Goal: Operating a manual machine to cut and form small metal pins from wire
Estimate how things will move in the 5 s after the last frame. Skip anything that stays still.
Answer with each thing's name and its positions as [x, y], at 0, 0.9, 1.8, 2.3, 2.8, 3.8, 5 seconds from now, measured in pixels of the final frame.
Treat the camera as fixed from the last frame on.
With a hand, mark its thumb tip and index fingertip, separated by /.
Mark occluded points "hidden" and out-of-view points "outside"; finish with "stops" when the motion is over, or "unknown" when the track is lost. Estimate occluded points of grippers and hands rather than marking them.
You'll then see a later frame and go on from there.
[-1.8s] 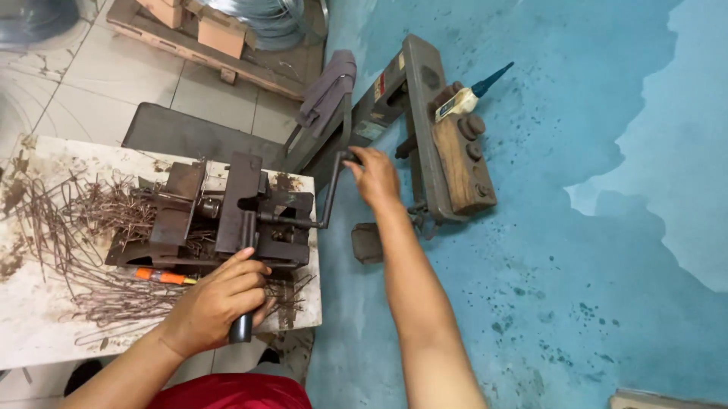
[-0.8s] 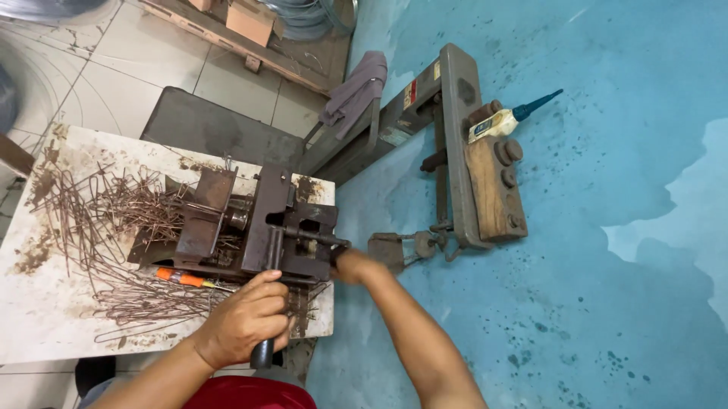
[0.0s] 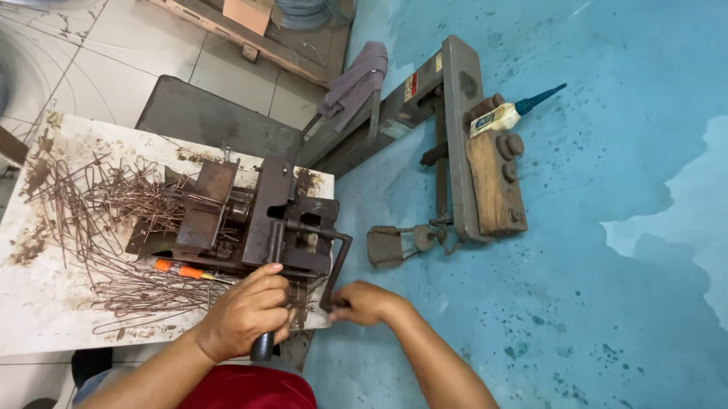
black metal crank handle: [337, 270] [368, 305] [391, 337] [369, 310] [352, 271] stops
hinged steel lever with black handle: [275, 231] [270, 235] [298, 105] [286, 93] stops
thin bent wire pin: hidden hidden hidden hidden hidden [168, 302] [245, 221]
left hand: [295, 318]/[279, 320] [289, 321]/[276, 325] [321, 101]/[288, 87] [261, 179]/[266, 156] [155, 316]/[156, 299] [122, 305]/[129, 303] [224, 262]/[225, 209]
right hand: [328, 319]/[337, 311] [367, 331]/[363, 320] [339, 316]/[363, 332] [330, 310]/[340, 306] [231, 327]/[229, 313] [207, 311]/[210, 297] [273, 224]/[277, 226]

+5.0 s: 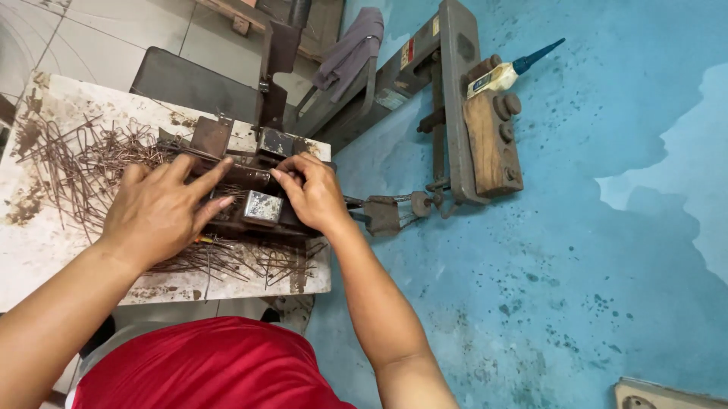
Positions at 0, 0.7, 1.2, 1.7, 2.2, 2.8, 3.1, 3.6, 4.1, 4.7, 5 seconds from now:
black metal crank handle: [354, 206] [354, 206] [344, 208] [345, 183] [349, 208] [344, 230] [374, 239] [334, 189] [377, 183] [361, 230] [347, 176]
hinged steel lever with black handle: [283, 43] [283, 43] [283, 43] [283, 43] [283, 43] [293, 36] [283, 173] [271, 184] [274, 189] stops
left hand: [228, 206]/[227, 156] [210, 174]/[222, 175] [206, 174]/[221, 173] [215, 188]/[244, 143] [259, 163]/[257, 106] outside [334, 231]/[300, 235] [298, 256]/[285, 258] [300, 257]/[281, 264] [299, 261]/[275, 270] [298, 260]/[276, 268]
right hand: [275, 172]/[279, 175] [270, 223]/[268, 218] [331, 217]/[335, 220] [333, 208]/[340, 173] [336, 236]/[330, 222] [332, 271]/[331, 256] [385, 286]/[374, 269] [334, 179]/[331, 174] [407, 194]/[405, 175] [379, 283]/[371, 272] [352, 157]/[349, 149]

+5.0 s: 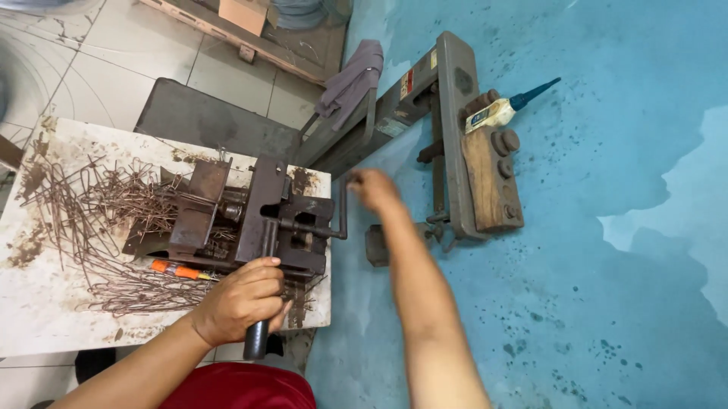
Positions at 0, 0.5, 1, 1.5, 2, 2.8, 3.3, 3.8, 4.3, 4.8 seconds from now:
black metal crank handle: [344, 207] [371, 226] [333, 267] [374, 225] [378, 340] [363, 299] [347, 296] [339, 278] [331, 262] [331, 262]
hinged steel lever with black handle: [268, 229] [270, 226] [271, 223] [270, 220] [268, 209] [276, 82] stops
left hand: [291, 302]/[268, 311] [293, 298]/[274, 305] [293, 298]/[276, 303] [294, 302]/[280, 304] [312, 233]/[289, 240] [275, 155]/[277, 116] [226, 206]/[222, 208] [233, 202]/[227, 199] [142, 253]/[133, 231] [120, 313]/[110, 305]
right hand: [350, 186]/[347, 177] [405, 241]/[403, 220] [326, 307]/[327, 295] [395, 201]/[398, 183] [370, 337]/[370, 316] [347, 313]/[351, 299] [338, 316]/[340, 301] [332, 299]/[336, 283] [280, 313]/[284, 295] [239, 334]/[238, 322]

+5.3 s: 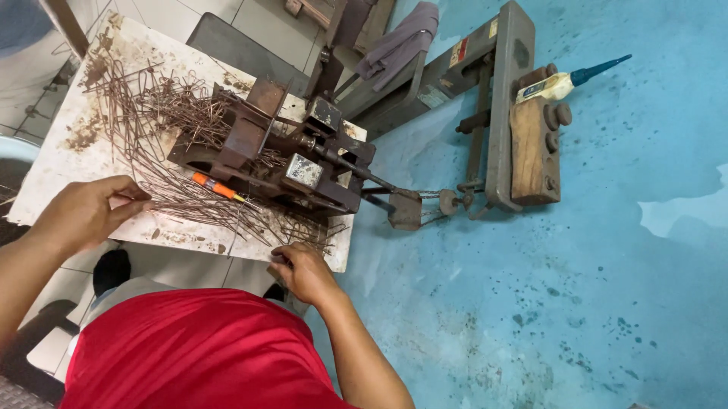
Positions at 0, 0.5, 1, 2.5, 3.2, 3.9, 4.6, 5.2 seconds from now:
black metal crank handle: [377, 191] [377, 191] [377, 191] [392, 193] [381, 172] [370, 190] [391, 220] [371, 184]
hinged steel lever with black handle: [350, 20] [350, 20] [350, 20] [350, 20] [350, 20] [350, 20] [336, 133] [312, 157]
thin bent wire pin: [213, 224] [246, 204] [300, 189] hidden hidden hidden hidden hidden
left hand: [149, 206]/[142, 206] [201, 189]/[198, 186] [250, 183]/[251, 168] [268, 127]/[284, 115] [271, 143]/[296, 109] [359, 33]/outside [413, 139]/[383, 133] [337, 233]/[319, 235]
right hand: [271, 265]/[274, 255] [287, 232]/[286, 218] [346, 207]/[346, 207] [383, 196]/[390, 190] [369, 186]/[380, 156] [338, 230]/[355, 196] [385, 271]/[383, 256] [365, 194]/[362, 197]

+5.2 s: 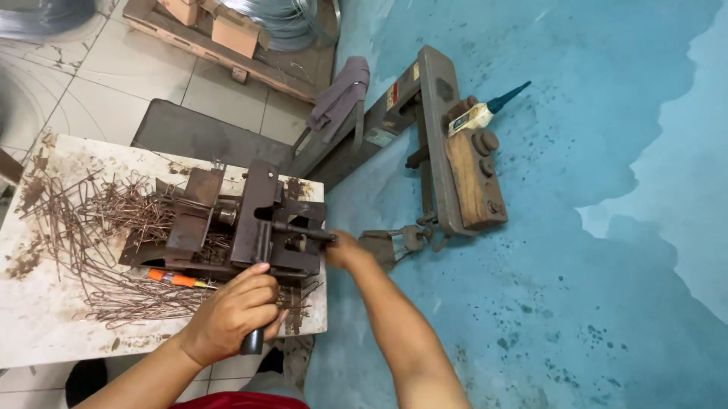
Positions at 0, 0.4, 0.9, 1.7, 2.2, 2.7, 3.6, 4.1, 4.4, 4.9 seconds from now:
black metal crank handle: [329, 239] [357, 211] [331, 248] [344, 196] [334, 237] [332, 224] [366, 324] [354, 317] [340, 305] [319, 256]
hinged steel lever with black handle: [262, 231] [266, 234] [265, 235] [265, 233] [265, 229] [263, 232] [269, 119] [267, 104] stops
left hand: [286, 312]/[269, 318] [287, 316]/[265, 323] [284, 311]/[261, 325] [284, 307]/[261, 318] [287, 304]/[265, 314] [282, 311]/[264, 321] [302, 111]/[268, 102] [220, 228]/[203, 248] [207, 231]/[249, 209] [126, 401]/[133, 388]
right hand: [326, 249]/[324, 252] [393, 212]/[389, 199] [367, 319]/[369, 311] [366, 176]/[373, 165] [377, 288]/[374, 271] [329, 214]/[330, 208] [368, 307]/[400, 333] [351, 310]/[376, 339] [342, 308]/[348, 325] [137, 334]/[131, 319]

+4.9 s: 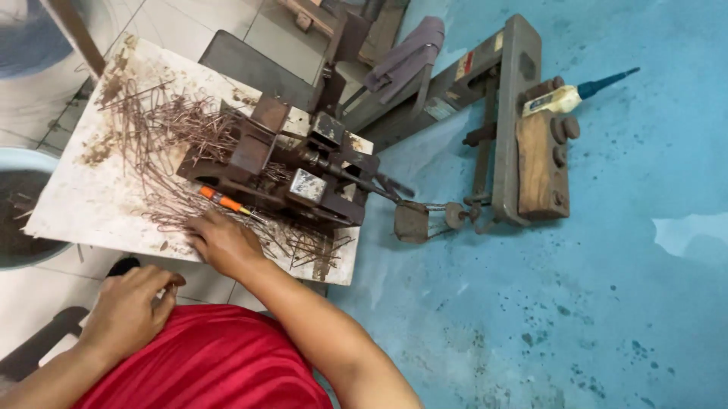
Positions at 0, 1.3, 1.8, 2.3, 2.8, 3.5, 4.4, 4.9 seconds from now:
black metal crank handle: [388, 190] [388, 190] [388, 190] [388, 190] [388, 190] [376, 220] [378, 206] [378, 217]
hinged steel lever with black handle: [350, 34] [350, 34] [350, 34] [350, 34] [350, 34] [350, 34] [350, 34] [360, 45]
thin bent wire pin: hidden [288, 174] [299, 147] [303, 151] hidden hidden hidden hidden
left hand: [172, 294]/[180, 285] [260, 146]/[260, 144] [250, 130]/[248, 117] [278, 174]/[284, 137] [300, 162]/[276, 164] [262, 150]/[281, 145] [364, 83]/[365, 19] outside
right hand: [190, 238]/[186, 224] [327, 213]/[328, 214] [353, 168]/[358, 172] [324, 160]/[328, 166] [288, 189]/[289, 194] [366, 211]/[381, 232] [343, 242]/[363, 213] [353, 262]/[360, 230]

